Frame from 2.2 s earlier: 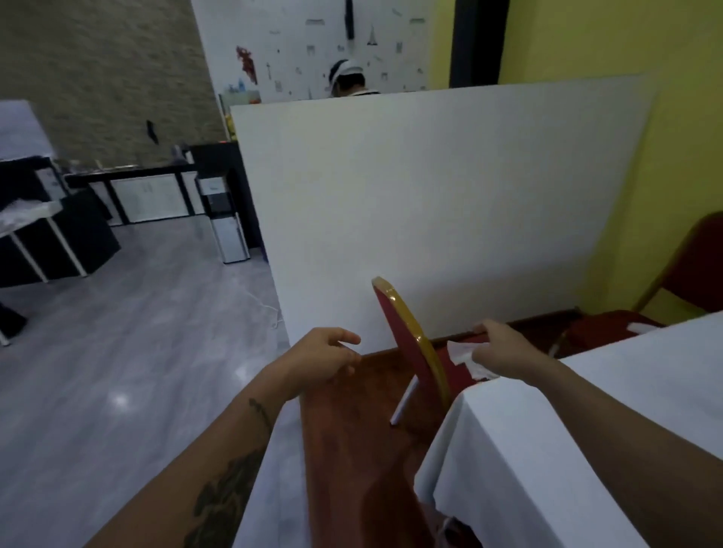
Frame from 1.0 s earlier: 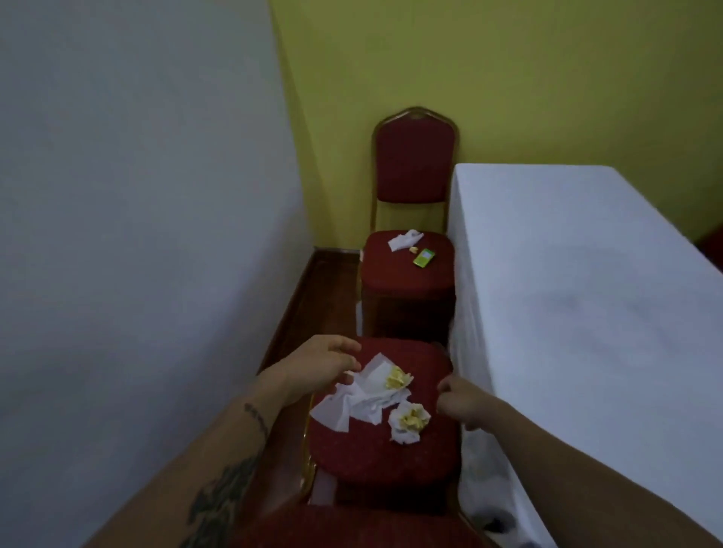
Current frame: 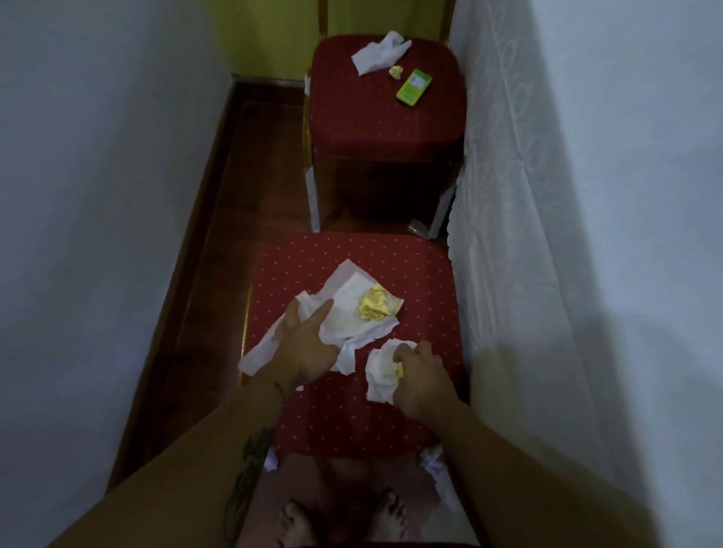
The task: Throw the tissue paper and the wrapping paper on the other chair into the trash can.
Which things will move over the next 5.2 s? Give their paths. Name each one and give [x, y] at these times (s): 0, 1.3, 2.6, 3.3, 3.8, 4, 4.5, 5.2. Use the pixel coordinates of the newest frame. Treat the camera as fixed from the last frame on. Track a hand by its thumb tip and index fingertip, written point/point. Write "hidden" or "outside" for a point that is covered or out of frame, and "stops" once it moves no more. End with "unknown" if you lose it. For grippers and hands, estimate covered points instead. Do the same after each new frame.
large white tissues: [337, 319] [363, 339] outside outside [626, 527] [571, 508] [546, 474] [546, 474]
crumpled yellow wrapping paper: [376, 303] [419, 321] outside outside outside outside [603, 545] [603, 545]
left hand: [337, 346]/[328, 300] [380, 376]/[368, 349] unknown
right hand: [398, 389]/[396, 355] [431, 331]/[424, 327] unknown

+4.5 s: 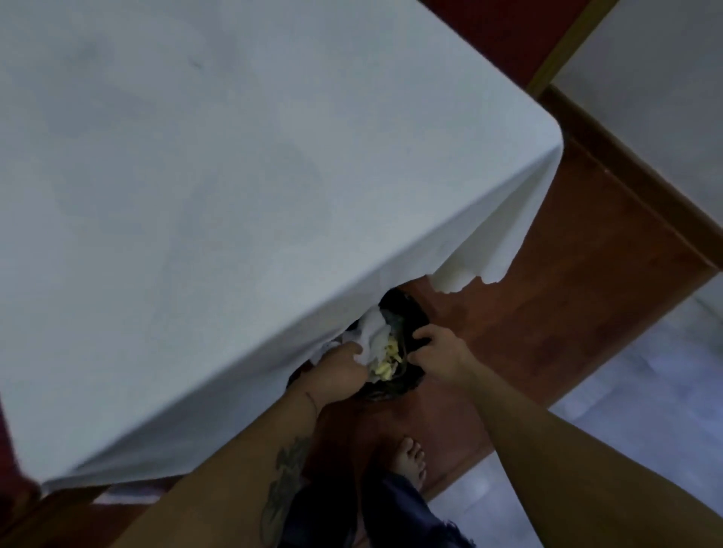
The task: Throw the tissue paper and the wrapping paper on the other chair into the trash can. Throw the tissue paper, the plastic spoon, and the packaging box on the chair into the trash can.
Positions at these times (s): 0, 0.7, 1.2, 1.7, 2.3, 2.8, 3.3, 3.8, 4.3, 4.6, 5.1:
small white tissue: outside outside outside outside outside outside outside outside [7, 115] outside outside
green packaging box: [19, 116] [19, 116] [19, 116] [19, 116] [19, 116] [19, 116] [19, 116] [19, 116] [27, 99] outside [20, 99]
left hand: [363, 361]/[365, 353] [117, 368]/[174, 295] unknown
right hand: [412, 352]/[412, 335] [206, 326]/[208, 278] outside outside outside outside outside outside/[2, 89] [10, 119]/[23, 110] outside [4, 109]/[23, 113]

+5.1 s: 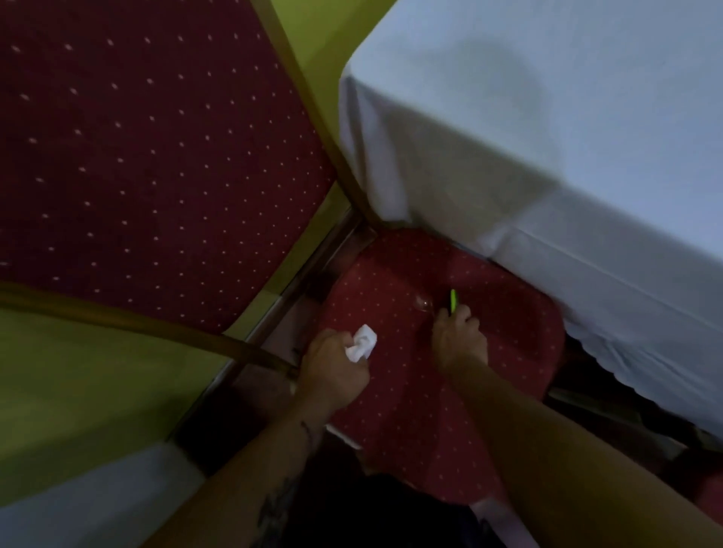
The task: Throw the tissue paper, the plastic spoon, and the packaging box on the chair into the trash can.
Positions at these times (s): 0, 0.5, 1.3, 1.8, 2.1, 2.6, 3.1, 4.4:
small white tissue: [361, 343] [370, 338] outside outside hidden hidden hidden outside
green packaging box: [453, 302] [508, 320] outside hidden hidden hidden hidden outside
clear plastic spoon: [427, 307] [487, 331] hidden hidden hidden hidden hidden hidden
left hand: [363, 347]/[354, 363] [369, 329]/[380, 328] outside unknown
right hand: [448, 326]/[447, 317] [480, 352]/[488, 353] unknown

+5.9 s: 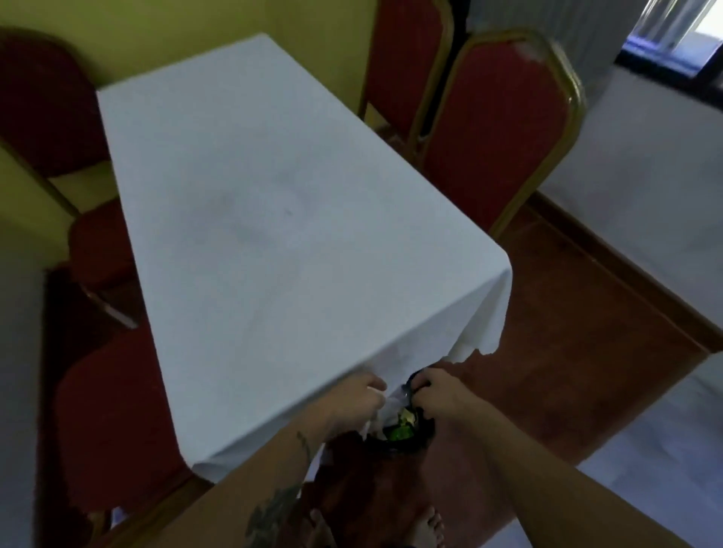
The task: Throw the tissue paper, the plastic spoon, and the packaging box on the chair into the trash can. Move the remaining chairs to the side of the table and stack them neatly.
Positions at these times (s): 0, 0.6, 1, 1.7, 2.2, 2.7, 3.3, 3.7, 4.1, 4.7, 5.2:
red chair with gold frame: [119, 435] [119, 435] [119, 435] [19, 516] [20, 503] [9, 460] outside outside outside outside outside
left hand: [379, 400]/[385, 392] [174, 389]/[188, 364] outside outside outside outside outside outside outside outside outside
right hand: [420, 398]/[412, 395] [233, 387]/[225, 353] outside outside outside outside outside outside outside outside outside

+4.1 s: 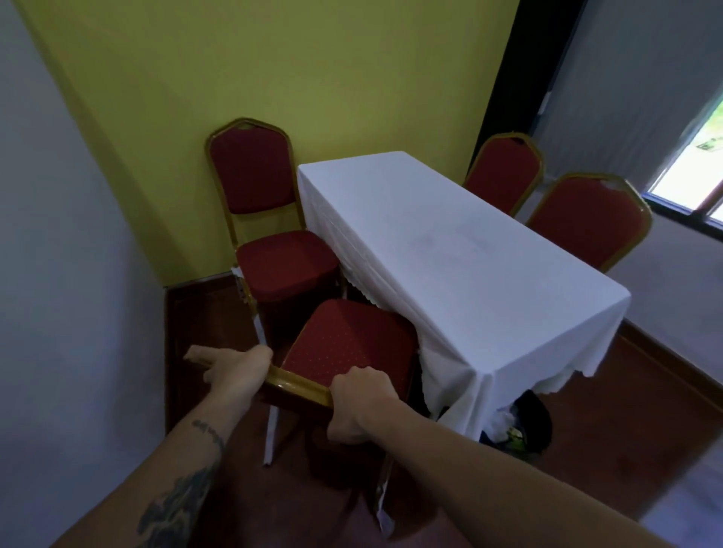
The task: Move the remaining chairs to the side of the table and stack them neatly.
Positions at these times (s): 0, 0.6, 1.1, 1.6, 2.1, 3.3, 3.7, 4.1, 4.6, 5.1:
red chair with gold frame: [333, 362] [352, 366] [344, 361] [346, 348] [339, 333] [315, 326] [302, 269] stops
red chair with gold frame: [277, 240] [277, 240] [277, 240] [277, 240] [277, 240] [277, 240] [277, 240] [277, 240] [269, 227] [282, 245]
left hand: [263, 355]/[192, 356] [267, 330]/[232, 314] [269, 320]/[226, 301] [264, 301]/[237, 283] [262, 273]/[233, 254] [215, 214]/[216, 216] [164, 174]/[169, 173] [177, 143]/[181, 145] [199, 134]/[202, 133] [217, 151]/[219, 151]
right hand: [334, 424]/[345, 405] [306, 409]/[319, 390] [288, 380]/[306, 355] [280, 359]/[297, 348] [269, 329]/[294, 315] [227, 242]/[245, 224] [200, 195]/[228, 188] [213, 164]/[224, 160] [214, 140]/[229, 141] [215, 132]/[239, 143]

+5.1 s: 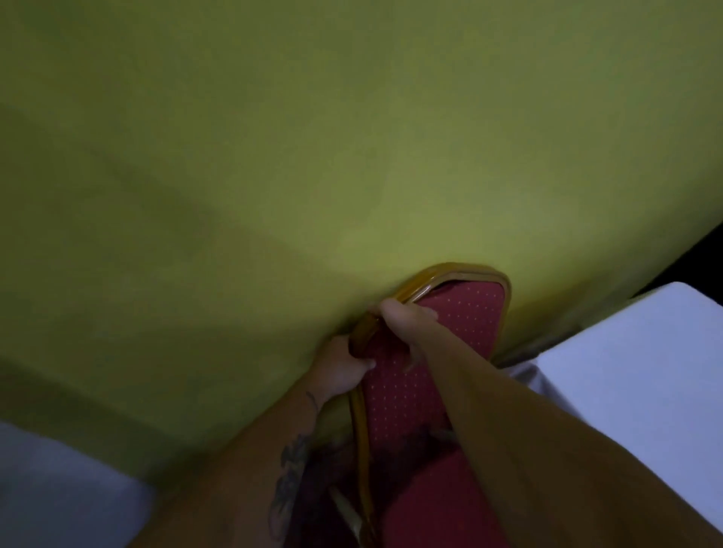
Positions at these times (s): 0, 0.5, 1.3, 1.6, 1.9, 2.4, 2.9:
red chair with gold frame: [424, 441] [410, 465] [387, 483] [407, 507] [422, 526] outside [509, 539]
left hand: [375, 361]/[368, 346] [341, 406]/[339, 396] outside outside outside outside outside
right hand: [370, 308]/[412, 317] [322, 344]/[406, 341] outside/[303, 527] outside outside outside outside

